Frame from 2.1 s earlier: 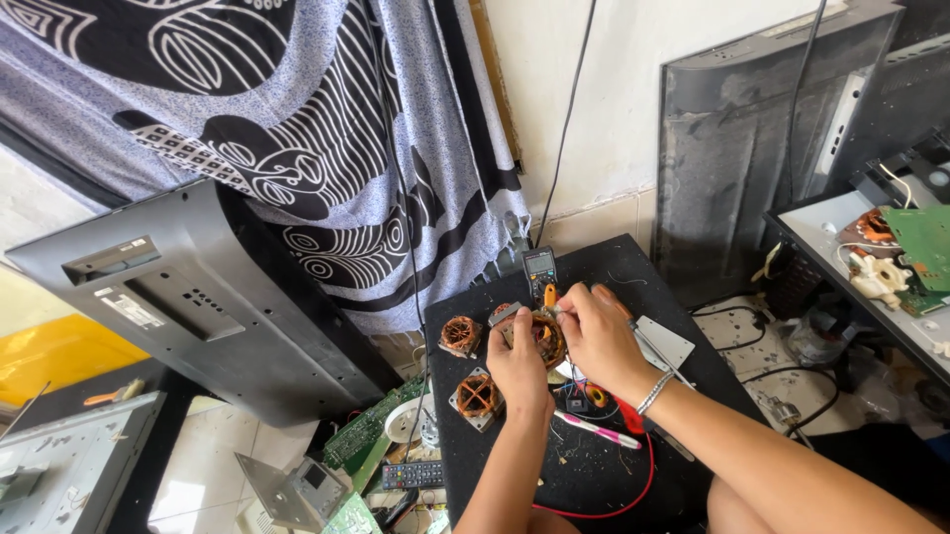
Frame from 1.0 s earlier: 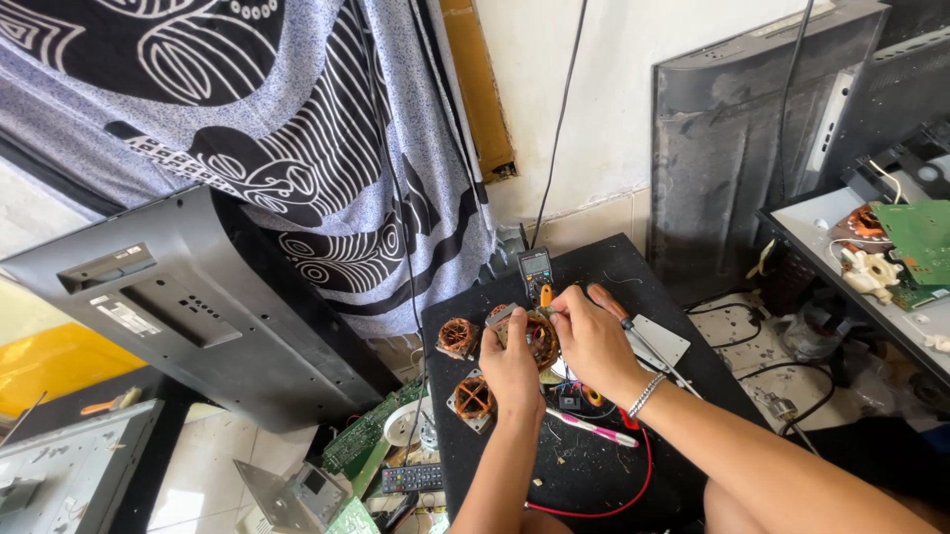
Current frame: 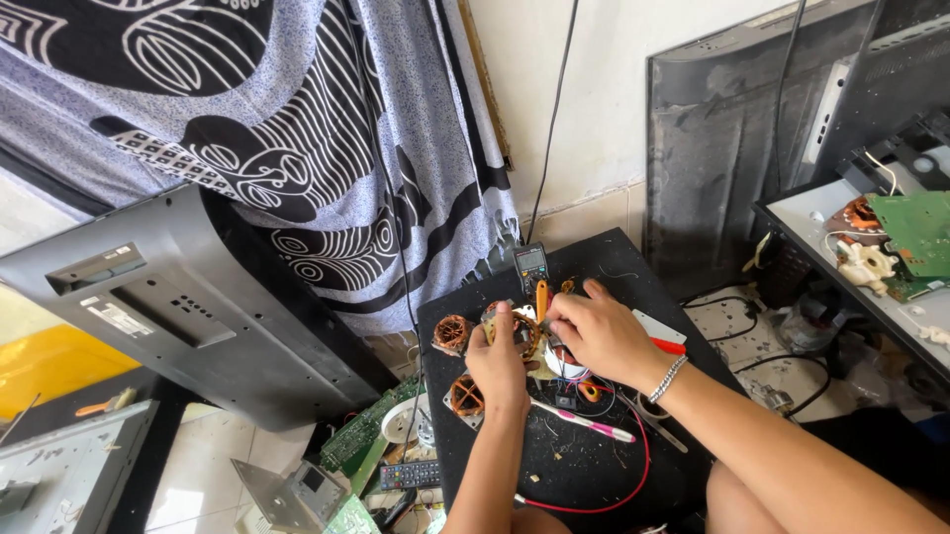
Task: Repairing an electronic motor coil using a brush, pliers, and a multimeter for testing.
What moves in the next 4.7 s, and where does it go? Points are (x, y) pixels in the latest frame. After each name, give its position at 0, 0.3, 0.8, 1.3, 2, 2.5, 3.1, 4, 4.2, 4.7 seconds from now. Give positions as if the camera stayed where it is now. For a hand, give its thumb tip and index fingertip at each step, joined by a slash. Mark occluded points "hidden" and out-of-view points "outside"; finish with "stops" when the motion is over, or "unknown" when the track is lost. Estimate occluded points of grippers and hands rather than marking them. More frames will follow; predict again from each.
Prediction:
copper-wound motor stator coil: (515, 332) (517, 335) (515, 335) (511, 334) (505, 337) (508, 335) (490, 335) (471, 344) (474, 343) (465, 342)
white and pink toothbrush: (586, 421) (586, 421) (586, 421) (586, 421) (586, 421) (586, 421) (586, 421) (567, 412) (565, 420) (565, 326)
left hand: (500, 305)/(506, 323) (504, 301)/(494, 320) (516, 305)/(502, 313) (503, 301)/(490, 321) (489, 309)/(493, 328) (506, 311)/(506, 330) (483, 311)/(483, 324) (436, 319)/(453, 326) (444, 320)/(457, 327) (428, 325)/(452, 333)
right hand: (558, 324)/(557, 328) (566, 311)/(564, 308) (552, 312)/(551, 311) (549, 325)/(555, 328) (551, 337)/(557, 341) (553, 328)/(558, 332) (573, 294)/(574, 296) (571, 430)/(579, 413) (569, 426)/(574, 419) (611, 339)/(611, 352)

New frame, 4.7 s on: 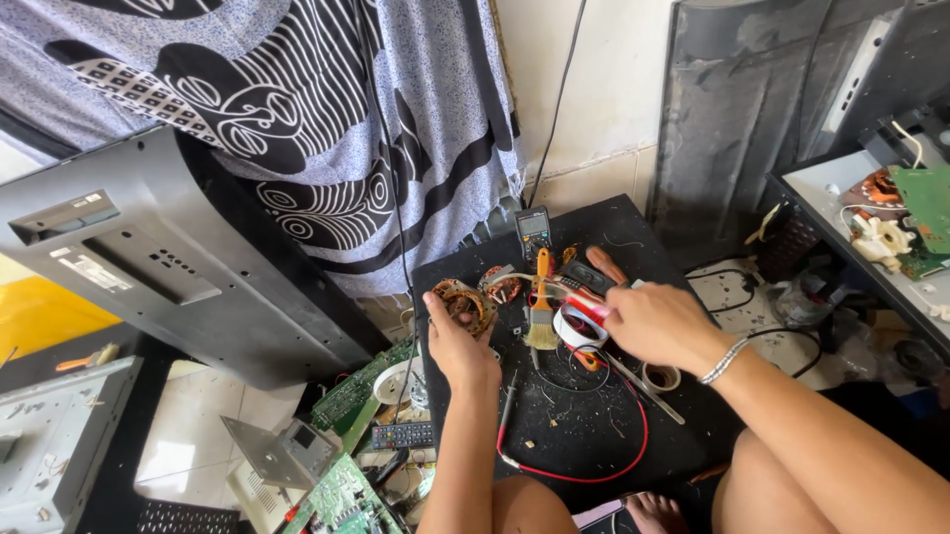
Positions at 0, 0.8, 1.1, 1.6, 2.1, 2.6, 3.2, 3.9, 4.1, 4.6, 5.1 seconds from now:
copper-wound motor stator coil: (463, 310) (467, 311) (494, 315) (498, 302) (519, 277) (509, 269) (512, 289) (507, 281) (505, 312) (500, 293) (499, 284)
white and pink toothbrush: (574, 295) (556, 332) (562, 320) (561, 304) (564, 289) (568, 282) (564, 279) (568, 270) (579, 296) (560, 329) (553, 324)
left hand: (425, 291)/(449, 300) (431, 286)/(447, 300) (474, 281)/(476, 302) (487, 262)/(477, 284) (507, 237)/(494, 259) (480, 241)/(486, 264) (494, 249)/(481, 275) (480, 252)/(495, 273) (487, 280)/(498, 295) (475, 271)/(488, 282) (475, 266)/(483, 273)
right hand: (615, 311)/(613, 324) (558, 346)/(536, 328) (558, 333)/(537, 314) (565, 318)/(543, 296) (567, 301)/(550, 276) (562, 307)/(545, 284) (581, 285)/(544, 268) (583, 275)/(562, 255) (591, 308)/(573, 284) (577, 327)/(555, 308) (575, 324)/(549, 296)

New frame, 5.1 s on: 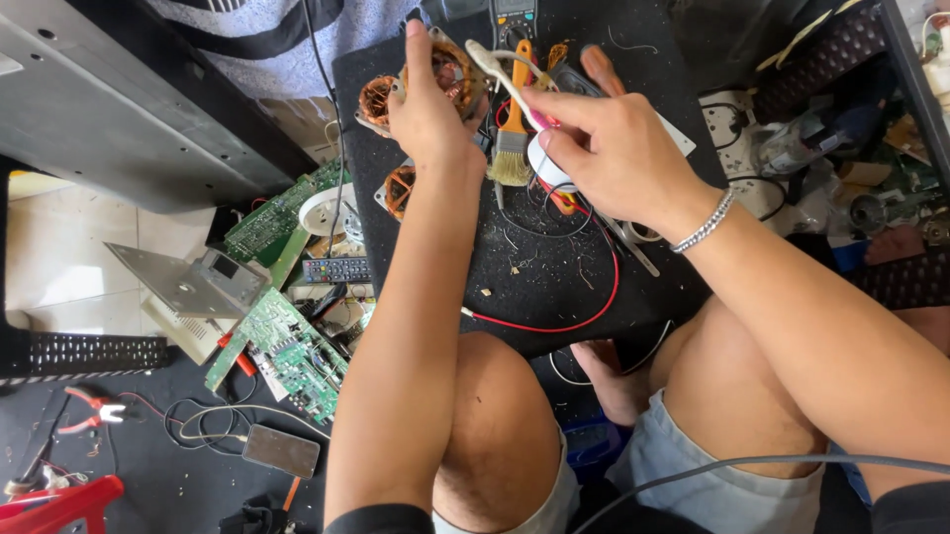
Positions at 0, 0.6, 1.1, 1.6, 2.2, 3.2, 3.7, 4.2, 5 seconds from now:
copper-wound motor stator coil: (450, 77) (471, 81) (459, 88) (464, 75) (485, 74) (480, 81) (427, 79) (454, 51) (469, 63)
white and pink toothbrush: (533, 113) (526, 80) (517, 82) (521, 72) (556, 69) (555, 75) (564, 118) (563, 43) (581, 62)
left hand: (412, 35)/(428, 62) (440, 21)/(428, 75) (420, 18)/(436, 67) (426, 13)/(452, 61) (422, 4)/(465, 55) outside/(465, 43) (342, 35)/(379, 71) (410, 18)/(431, 47) (427, 9)/(450, 53)
right hand: (555, 139)/(523, 94) (546, 107)/(522, 72) (539, 103)/(512, 76) (538, 103)/(512, 72) (582, 91)/(549, 55) (580, 97)/(542, 63) (588, 136)/(553, 114) (585, 78)/(553, 24) (601, 80)/(564, 27)

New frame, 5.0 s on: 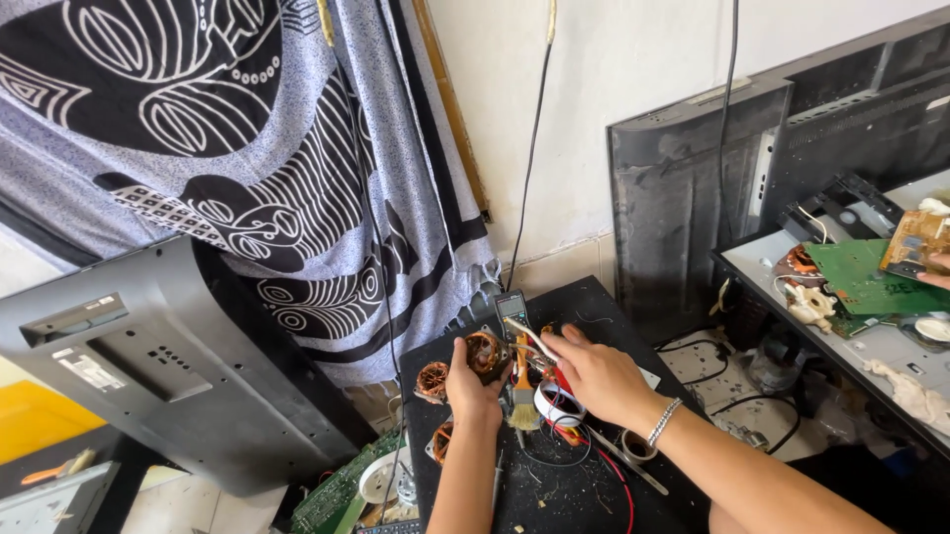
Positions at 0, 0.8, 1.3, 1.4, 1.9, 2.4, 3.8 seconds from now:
white and pink toothbrush: (551, 353) (532, 362) (538, 362) (540, 365) (544, 374) (519, 407) (515, 375)
left hand: (457, 331)/(472, 348) (448, 334)/(464, 355) (462, 322)/(470, 338) (468, 322)/(477, 338) (453, 326)/(467, 336) (438, 350)/(450, 342) (455, 346)/(466, 327)
right hand: (565, 362)/(536, 335) (552, 374)/(527, 350) (561, 368)/(540, 355) (559, 372)/(539, 361) (562, 384)/(541, 379) (531, 412)/(517, 399) (518, 382)/(506, 360)

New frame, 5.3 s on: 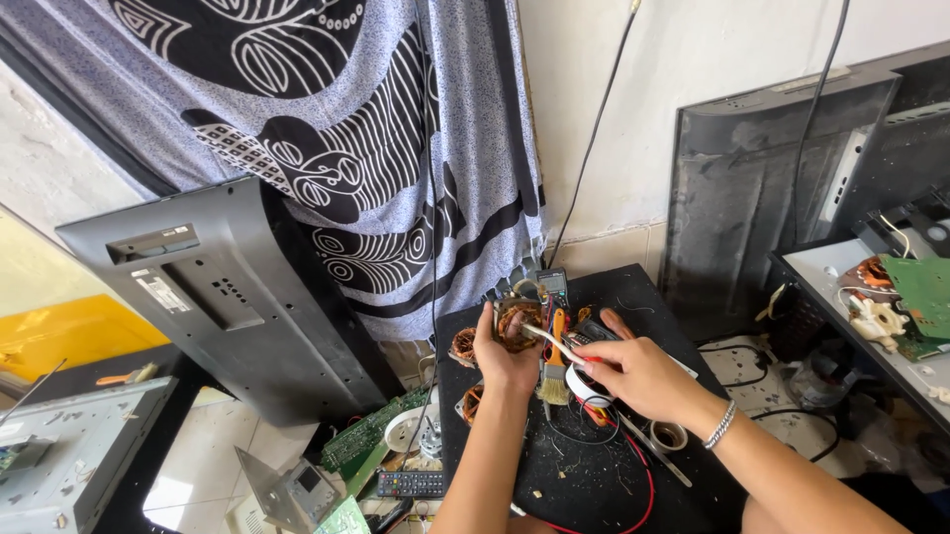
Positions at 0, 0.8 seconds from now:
copper-wound motor stator coil: (517, 325) (537, 324)
left hand: (483, 306)/(505, 312) (513, 310)/(523, 296)

